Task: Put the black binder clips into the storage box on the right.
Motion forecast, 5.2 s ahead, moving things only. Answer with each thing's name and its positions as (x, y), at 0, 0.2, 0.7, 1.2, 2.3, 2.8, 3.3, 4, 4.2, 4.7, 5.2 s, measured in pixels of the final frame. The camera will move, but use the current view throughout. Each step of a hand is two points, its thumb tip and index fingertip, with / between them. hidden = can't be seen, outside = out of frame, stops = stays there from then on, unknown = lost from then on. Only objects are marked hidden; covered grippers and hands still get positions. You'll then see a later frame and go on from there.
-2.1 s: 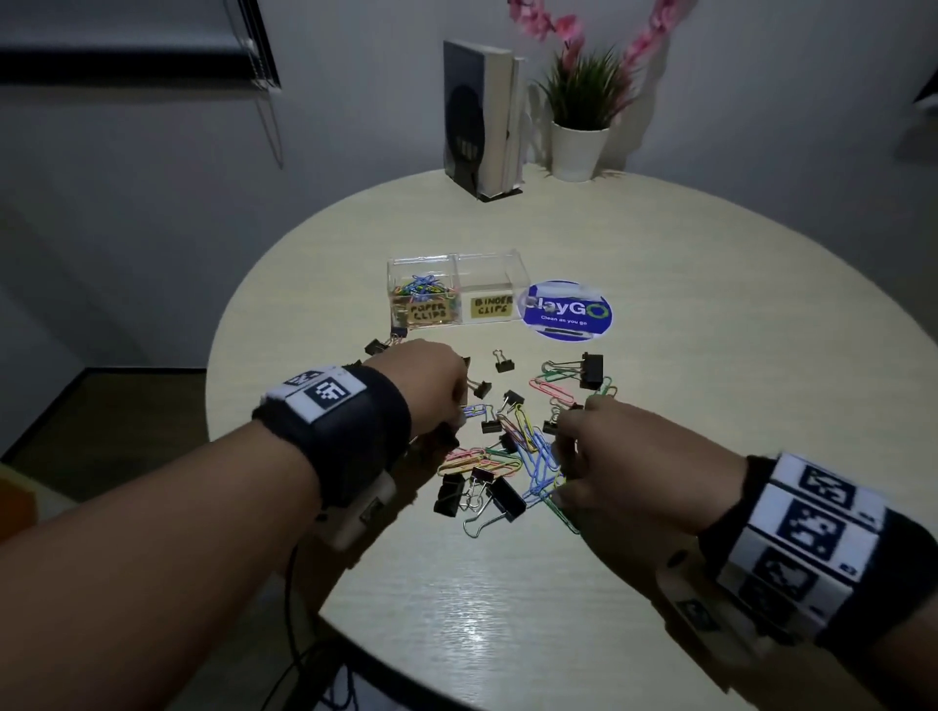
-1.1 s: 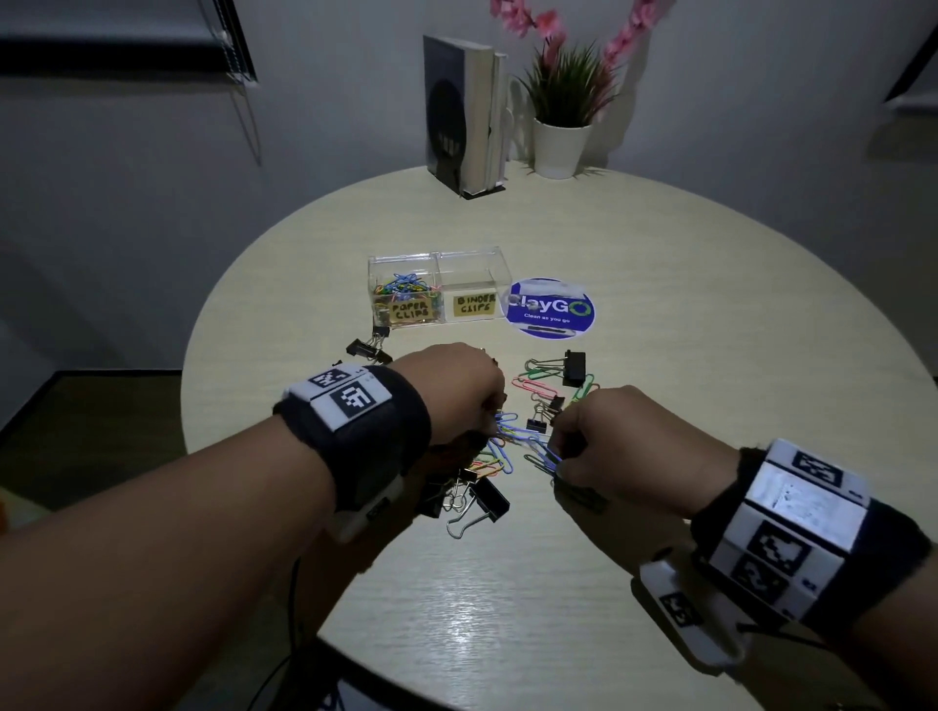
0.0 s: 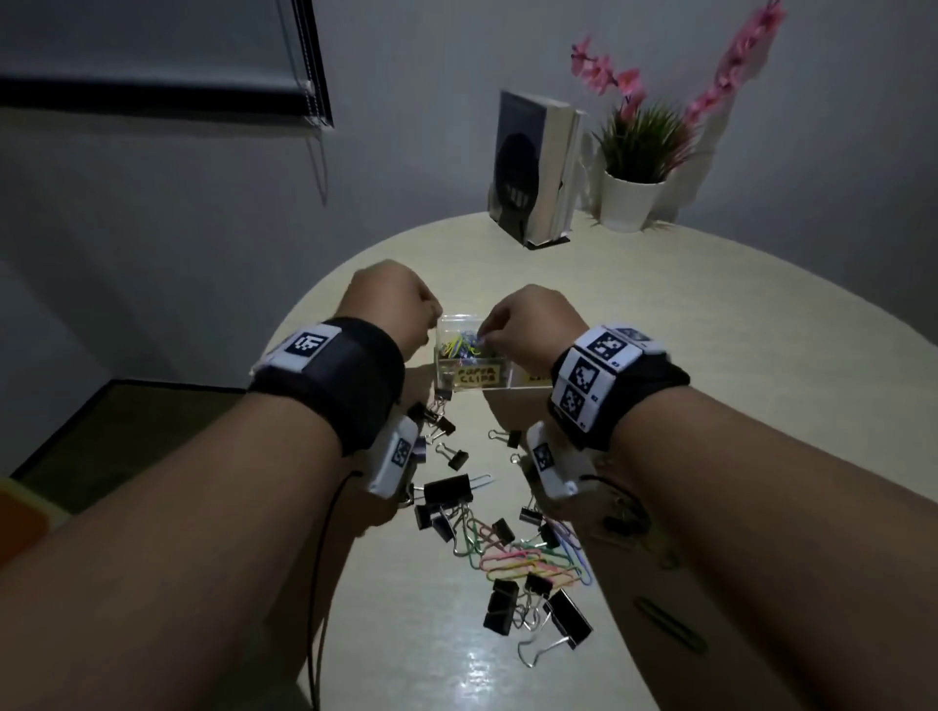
green paper clip: (670, 623) (670, 623) (671, 652) (606, 553) (523, 325) hidden hidden hidden hidden hidden hidden
blue paper clip: (576, 554) (576, 554) (576, 554) (571, 556) (479, 339) hidden hidden hidden hidden hidden hidden
green and pink paper clips: hidden hidden hidden hidden (525, 556) (525, 556) (525, 556) (552, 538) (531, 557) (550, 558) (561, 578)
green and orange paper clips: hidden hidden hidden hidden (469, 550) (469, 550) (469, 550) (467, 548) (477, 555) (487, 564) (513, 582)
left hand: (433, 309)/(436, 323) (463, 337)/(463, 339) (577, 533)/(577, 520) (569, 534)/(577, 524) (477, 341)/(471, 334) (458, 343)/(456, 333) (454, 521)/(476, 513) (445, 504)/(457, 502) (480, 532)/(487, 518) (482, 539)/(481, 533) (502, 571)/(501, 568)
right hand: (482, 341)/(478, 338) (533, 343)/(530, 334) (687, 655)/(717, 659) (623, 549)/(606, 537) (530, 345)/(536, 336) (505, 339)/(510, 333) (546, 539)/(553, 548) (573, 540)/(557, 543) (546, 566)/(532, 557) (567, 567)/(552, 557) (578, 582)/(579, 581)

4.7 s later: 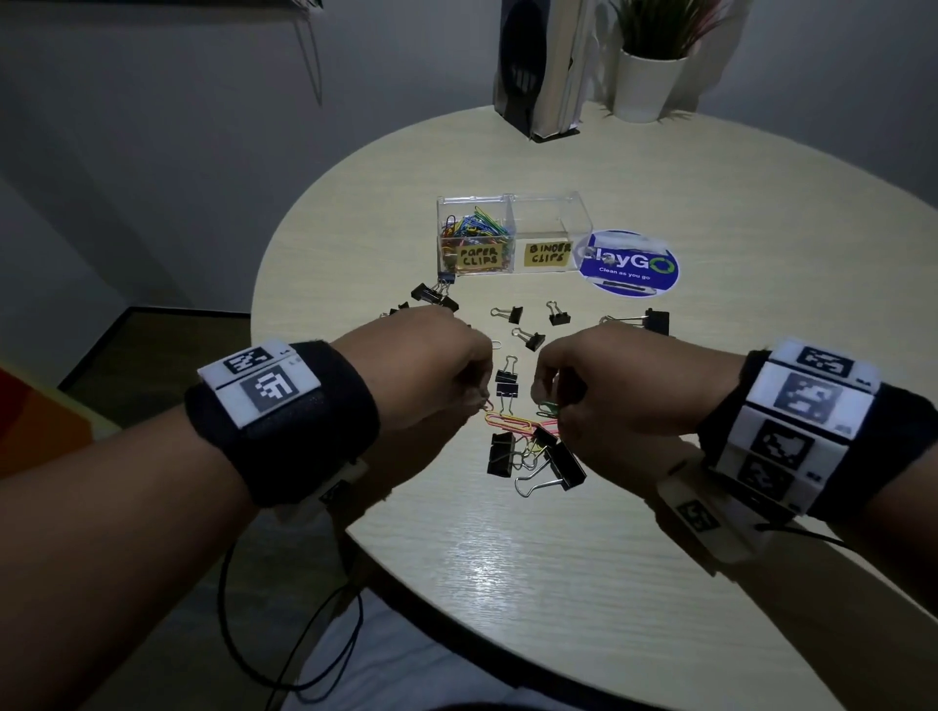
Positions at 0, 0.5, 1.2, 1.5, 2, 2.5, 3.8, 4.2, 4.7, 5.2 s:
green and pink paper clips: (547, 410) (556, 429) (514, 209) (484, 190) hidden hidden hidden hidden hidden hidden
green and orange paper clips: (487, 409) (511, 424) (446, 201) (458, 201) hidden hidden hidden hidden hidden hidden
pink paper clip: hidden hidden (523, 411) (523, 411) (523, 411) (523, 411) (465, 182) (473, 216) hidden hidden
yellow paper clip: hidden hidden (555, 442) (555, 442) (555, 442) (554, 443) (594, 336) (548, 196) (477, 222) hidden
white paper clip: hidden hidden (481, 343) (481, 343) (481, 343) (481, 343) (481, 343) (481, 343) (481, 343) (549, 329)
left hand: (482, 390)/(482, 387) (501, 417)/(500, 416) (443, 210)/(439, 213) (462, 199)/(448, 208) (478, 299)/(482, 294) (497, 385)/(496, 381) (465, 200)/(451, 190) (478, 216)/(469, 207) (481, 315)/(474, 305) (534, 326)/(530, 325)
right hand: (561, 412)/(547, 403) (571, 425)/(572, 425) (526, 222)/(534, 222) (484, 195)/(494, 199) (554, 329)/(550, 333) (572, 442)/(570, 445) (610, 340)/(605, 336) (550, 211)/(547, 205) (477, 214)/(479, 203) (692, 396)/(686, 391)

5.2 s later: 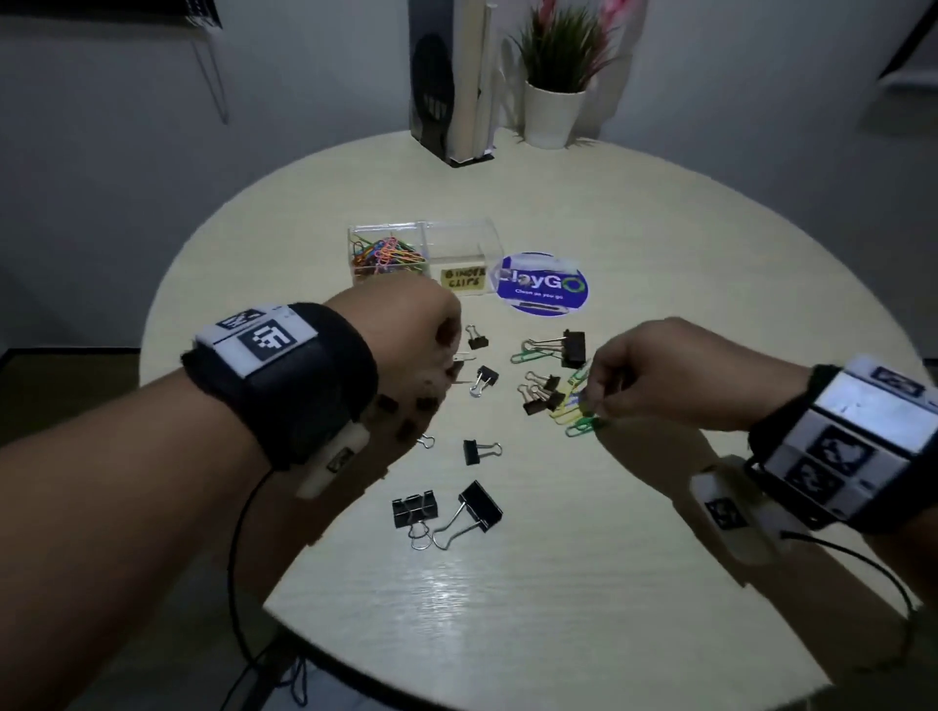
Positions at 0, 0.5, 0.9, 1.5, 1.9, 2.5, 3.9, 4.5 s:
green paper clips: (583, 425) (591, 437) (591, 436) (524, 270) (391, 218) (399, 244) hidden hidden
white paper clip: (463, 356) (452, 314) (444, 280) (430, 228) (367, 217) hidden hidden hidden
left hand: (449, 354)/(446, 353) (515, 354)/(505, 335) (540, 360)/(517, 342) (433, 252)/(422, 249) (380, 230)/(359, 226) (372, 196)/(365, 202) (533, 368)/(530, 365) (575, 413)/(559, 382)
right hand: (601, 412)/(596, 408) (612, 432)/(604, 426) (604, 437)/(599, 428) (531, 293)/(532, 272) (401, 231)/(403, 224) (497, 221)/(488, 218) (605, 365)/(601, 373) (604, 400)/(601, 395)

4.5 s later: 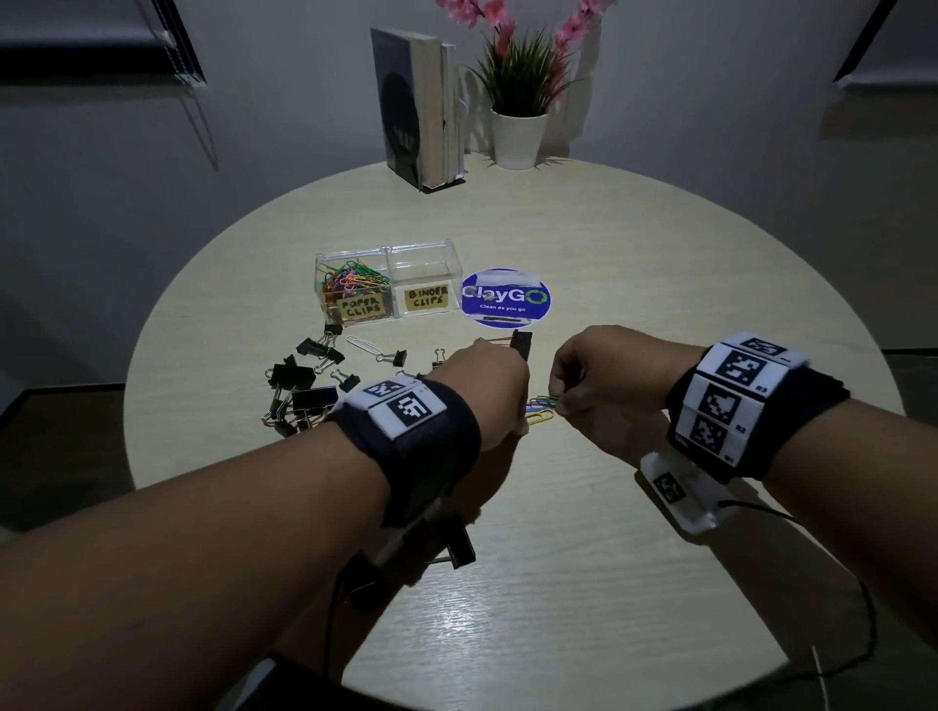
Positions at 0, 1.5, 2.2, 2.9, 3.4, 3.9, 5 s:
yellow paper clip bunch: (536, 418) (368, 345) (324, 312) (348, 273) hidden hidden hidden
blue and green paper clips: (547, 402) (521, 422) (475, 337) (356, 254) (361, 260) hidden hidden
wide black binder clip: (309, 394) (309, 394) (309, 394) (309, 394) (309, 394) (309, 394) (350, 369)
big black binder clip: (520, 344) (520, 344) hidden hidden hidden hidden (421, 374)
left hand: (531, 420)/(518, 391) (344, 338)/(359, 338) (339, 296)/(332, 283) (346, 263)/(344, 255) (306, 220)/(309, 223) (354, 384)/(322, 339) (356, 395)/(362, 366)
right hand: (560, 405)/(558, 401) (535, 422)/(532, 415) (495, 353)/(500, 349) (363, 270)/(373, 269) (378, 238)/(392, 231) (412, 378)/(470, 360) (434, 376)/(423, 375)

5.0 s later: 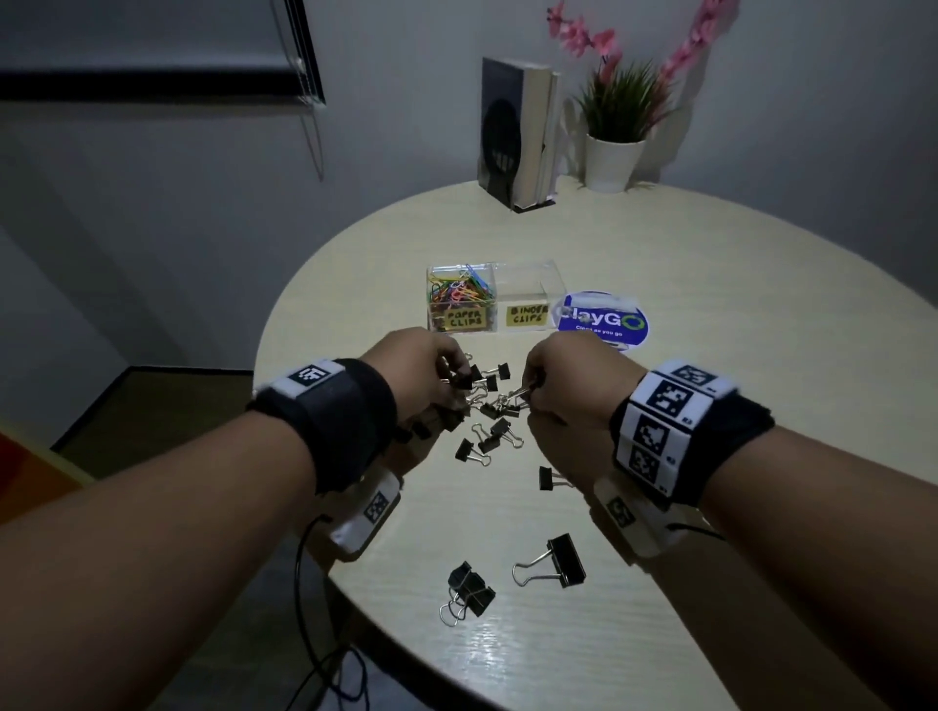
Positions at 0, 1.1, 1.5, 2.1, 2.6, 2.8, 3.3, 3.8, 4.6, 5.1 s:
wide black binder clip: (462, 378) (526, 295) hidden hidden hidden hidden hidden hidden hidden hidden
big black binder clip: (523, 390) (556, 242) (523, 290) (527, 287) (527, 287) (527, 287) (527, 287) hidden hidden hidden
small black binder clips: hidden hidden (422, 427) (459, 414) (451, 408) (452, 416) (464, 341) (517, 268) hidden hidden
small black binder clips: hidden hidden (508, 408) (490, 410) (506, 415) (517, 418) (540, 387) (549, 260) hidden hidden
small black binder clips: hidden hidden hidden (434, 352) (434, 352) (434, 352) hidden hidden (434, 353) (448, 368)
small black binder clip: hidden hidden hidden hidden (512, 365) (512, 365) (512, 365) (512, 365) (503, 381) (498, 391)
left hand: (461, 404)/(467, 376) (502, 260)/(497, 226) (440, 344)/(421, 336) (465, 422)/(452, 400) (454, 418)/(462, 411) (455, 428)/(455, 411) (465, 354)/(469, 342) (527, 267)/(521, 268) (441, 343)/(425, 335) (445, 377)/(456, 361)
right hand: (537, 393)/(524, 390) (553, 248)/(550, 253) (516, 278)/(529, 263) (483, 436)/(495, 408) (513, 432)/(509, 423) (530, 429)/(515, 423) (548, 390)/(544, 387) (547, 266)/(547, 266) (479, 386)/(478, 354) (507, 388)/(495, 382)

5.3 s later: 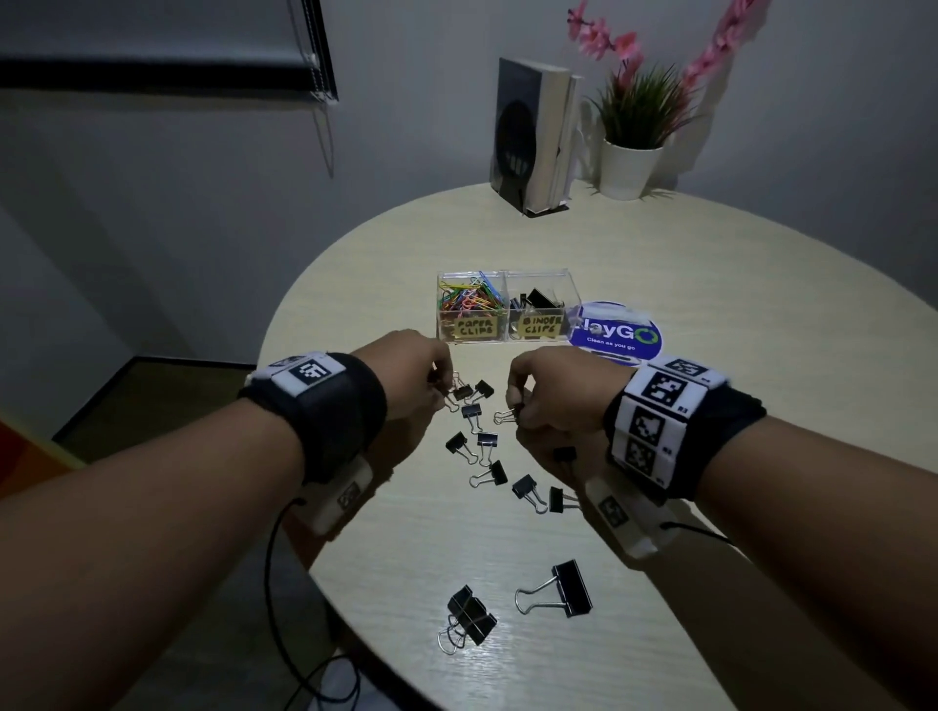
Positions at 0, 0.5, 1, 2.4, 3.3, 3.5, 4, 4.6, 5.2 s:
small black binder clips: (441, 387) (440, 389) (518, 257) hidden hidden hidden hidden hidden hidden
small black binder clip: (511, 413) (529, 412) (563, 270) hidden hidden hidden hidden hidden hidden
small black binder clip: (459, 444) (459, 444) (459, 444) (460, 437) (481, 350) (518, 275) hidden hidden hidden
small dark binder clip: (526, 488) (526, 488) (526, 488) (533, 496) (582, 362) (598, 267) (574, 241) (522, 292) hidden
small black binder clip: (560, 500) (560, 500) (560, 500) (560, 500) (560, 500) (560, 500) (560, 500) (560, 500) (514, 475)
small black binder clip: (482, 390) (482, 390) (482, 390) (482, 390) (482, 390) (482, 390) (482, 390) (482, 390) (457, 400)
left hand: (440, 397)/(447, 381) (442, 406)/(448, 386) (518, 265)/(524, 241) (463, 456)/(470, 412) (471, 355)/(467, 350) (513, 272)/(507, 269) (516, 235)/(525, 233) (475, 391)/(502, 360) (458, 416)/(462, 389)
right hand: (527, 414)/(515, 405) (550, 407)/(541, 400) (573, 278)/(569, 269) (565, 522)/(554, 499) (589, 381)/(589, 374) (596, 281)/(600, 274) (569, 255)/(577, 247) (519, 301)/(543, 282) (523, 481)/(513, 466)

